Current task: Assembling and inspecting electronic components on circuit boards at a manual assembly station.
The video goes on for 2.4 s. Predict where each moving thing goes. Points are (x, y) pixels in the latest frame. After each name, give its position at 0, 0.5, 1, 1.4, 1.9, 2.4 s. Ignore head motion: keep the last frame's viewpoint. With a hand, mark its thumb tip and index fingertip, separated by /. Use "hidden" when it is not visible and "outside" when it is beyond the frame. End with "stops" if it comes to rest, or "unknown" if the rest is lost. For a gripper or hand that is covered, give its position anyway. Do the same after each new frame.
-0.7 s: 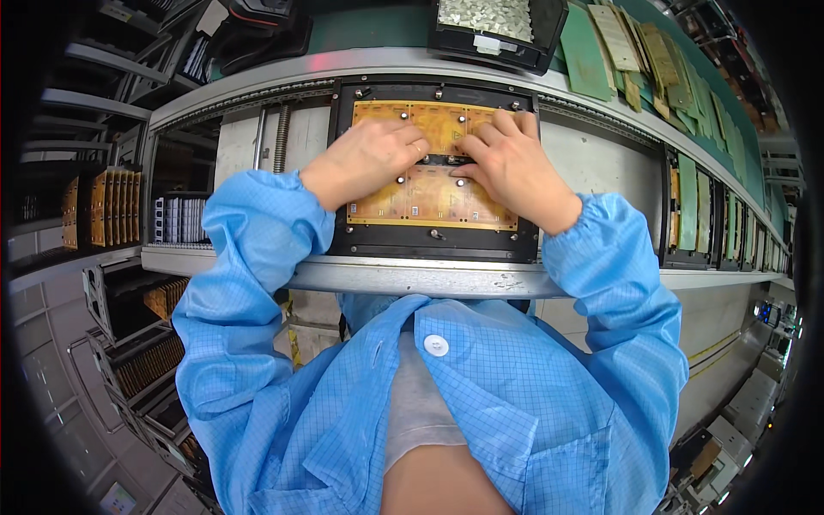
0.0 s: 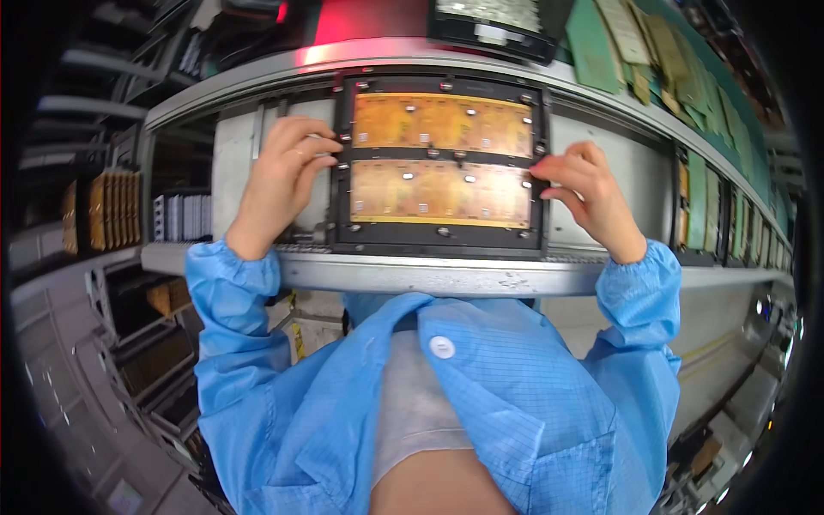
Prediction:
left hand: (327, 161)/(333, 146) (351, 176)/(357, 169) (341, 224)/(348, 201) (350, 226)/(356, 215) (354, 218)/(365, 212) (460, 245)/(445, 221)
right hand: (551, 194)/(543, 174) (547, 174)/(548, 173) (538, 242)/(537, 223) (557, 226)/(550, 224) (552, 226)/(547, 222) (568, 154)/(562, 133)

